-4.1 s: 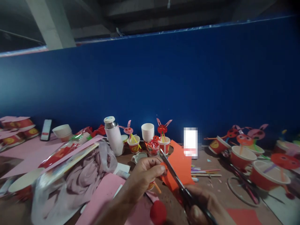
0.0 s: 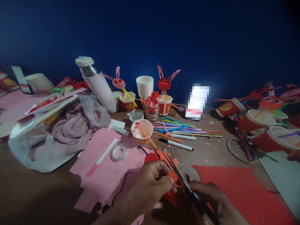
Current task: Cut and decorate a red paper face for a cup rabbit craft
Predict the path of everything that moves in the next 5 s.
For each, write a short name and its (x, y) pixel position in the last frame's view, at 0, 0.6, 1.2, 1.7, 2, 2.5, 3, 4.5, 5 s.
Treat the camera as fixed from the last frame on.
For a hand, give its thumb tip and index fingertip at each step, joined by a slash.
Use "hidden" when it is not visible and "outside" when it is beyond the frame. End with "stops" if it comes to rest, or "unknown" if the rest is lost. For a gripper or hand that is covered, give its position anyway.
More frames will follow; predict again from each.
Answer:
black-handled scissors: (188, 188) (202, 181) (207, 177) (189, 188) (186, 188) (184, 187) hidden (189, 192) (217, 160)
small orange paper circle: (173, 177) (185, 202) (177, 180) (173, 176) (173, 175) (173, 174) (173, 174) (170, 180) (167, 166)
left hand: (172, 182)/(172, 182) (184, 206)/(182, 207) (183, 181)/(176, 188) (173, 177)/(174, 182) (174, 177)/(173, 182) (173, 176)/(174, 182) (173, 176)/(174, 182) (170, 183)/(171, 187) (172, 167)/(173, 180)
right hand: (190, 221)/(182, 207) (192, 206)/(192, 186) (200, 193)/(192, 183) (189, 220)/(174, 197) (191, 219)/(171, 197) (187, 216)/(172, 198) unknown

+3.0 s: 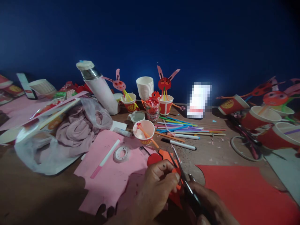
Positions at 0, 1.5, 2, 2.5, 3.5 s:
black-handled scissors: hidden (193, 191) (218, 158) (226, 155) (226, 166)
small orange paper circle: (176, 174) (173, 180) (169, 166) (162, 172) (140, 189)
left hand: (176, 175)/(178, 182) (173, 183)/(175, 187) (174, 166)/(177, 180) (174, 168)/(177, 177) (141, 190)/(139, 199)

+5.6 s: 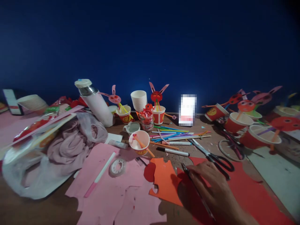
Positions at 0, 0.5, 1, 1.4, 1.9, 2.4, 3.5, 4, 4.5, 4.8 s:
small orange paper circle: hidden hidden hidden hidden hidden hidden (169, 189) (165, 216) (163, 202) (166, 200)
red paper circle: (150, 172) (150, 172) (150, 172) (150, 172) (151, 174) (149, 173) (166, 193) stops

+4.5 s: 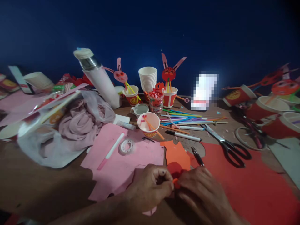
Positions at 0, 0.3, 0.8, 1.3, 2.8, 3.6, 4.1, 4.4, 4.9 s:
small orange paper circle: (175, 181) (177, 179) (170, 175) (165, 171) (173, 166) stops
right hand: (184, 189)/(180, 187) (182, 183)/(178, 184) (177, 172)/(175, 172) (176, 168)/(173, 168) (178, 184)/(173, 180) (207, 154)/(202, 155) (194, 167)/(187, 172) (186, 174)/(188, 179) (203, 158)/(207, 162)

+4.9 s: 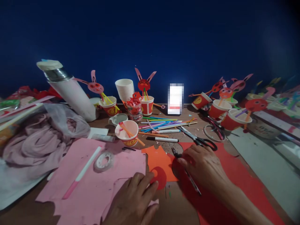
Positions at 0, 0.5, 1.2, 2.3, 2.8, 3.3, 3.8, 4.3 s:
orange paper sheet: (159, 161) (159, 161) (159, 161) (159, 166) (127, 128) (121, 123) (127, 140) (138, 140)
red paper circle: (158, 178) (158, 178) (157, 176) (155, 193) (161, 176) stops
black and clear pen: (187, 173) (186, 153) (158, 191) hidden hidden (166, 164) hidden hidden
left hand: (151, 199)/(158, 185) (148, 194)/(158, 187) (136, 172)/(142, 171) (147, 153)/(150, 156) (117, 151)/(114, 146) (127, 144)/(126, 138) (132, 169)/(132, 172) (142, 163)/(141, 164)
right hand: (180, 157)/(184, 159) (187, 152)/(184, 152) (163, 187)/(161, 185) (159, 202)/(158, 200) (165, 187)/(159, 185) (171, 161)/(170, 165) (153, 167)/(151, 168) (154, 162)/(155, 175)

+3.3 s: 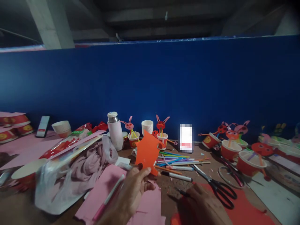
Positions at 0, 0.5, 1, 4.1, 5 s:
orange paper sheet: (148, 152) (152, 165) (159, 168) (163, 159) (165, 160)
left hand: (154, 167)/(151, 164) (158, 183)/(156, 189) (163, 183)/(161, 189) (167, 176)/(167, 182) (170, 178)/(171, 178)
right hand: (186, 199)/(185, 203) (171, 184)/(169, 191) (171, 188)/(171, 201) (173, 166)/(174, 174) (169, 172)/(173, 178)

